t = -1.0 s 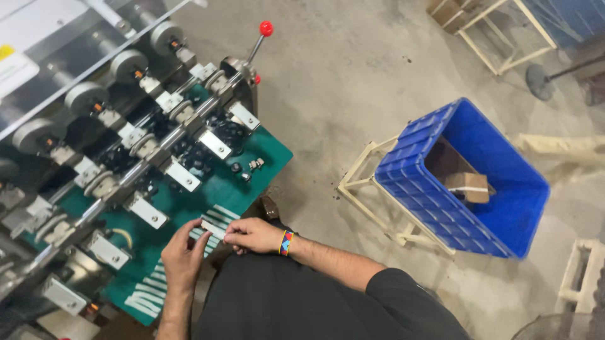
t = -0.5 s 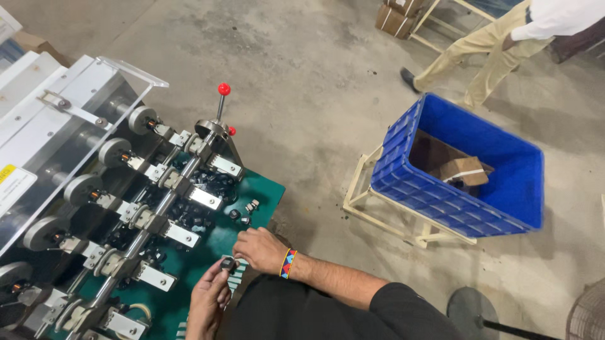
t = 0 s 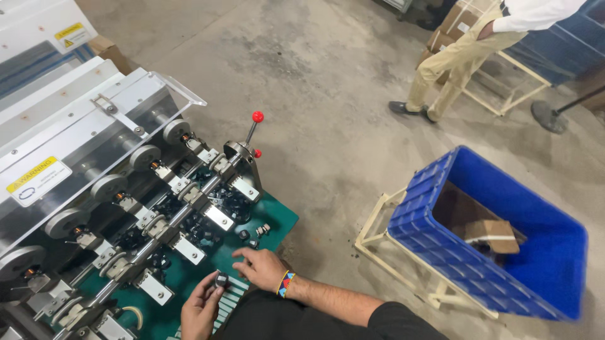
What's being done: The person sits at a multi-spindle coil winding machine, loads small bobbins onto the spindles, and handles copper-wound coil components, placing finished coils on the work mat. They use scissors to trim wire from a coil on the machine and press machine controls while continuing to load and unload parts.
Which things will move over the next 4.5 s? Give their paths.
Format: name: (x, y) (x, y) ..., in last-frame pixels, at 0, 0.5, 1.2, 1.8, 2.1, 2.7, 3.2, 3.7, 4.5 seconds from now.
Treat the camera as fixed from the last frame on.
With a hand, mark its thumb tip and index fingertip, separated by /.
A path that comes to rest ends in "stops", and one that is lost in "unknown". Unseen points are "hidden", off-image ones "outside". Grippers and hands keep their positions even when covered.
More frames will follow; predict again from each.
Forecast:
small black coil bobbin: (222, 280) (244, 270) (262, 231) stops
left hand: (220, 288)/(216, 270) (239, 285)/(240, 272) (297, 213)/(303, 199) (250, 315)/(233, 312) outside outside outside outside outside
right hand: (233, 271)/(231, 261) (244, 281)/(241, 270) (265, 244)/(261, 235) (272, 247)/(270, 238) (263, 260)/(262, 253) (260, 267)/(260, 261) (259, 268)/(259, 260) (236, 293)/(235, 287) outside

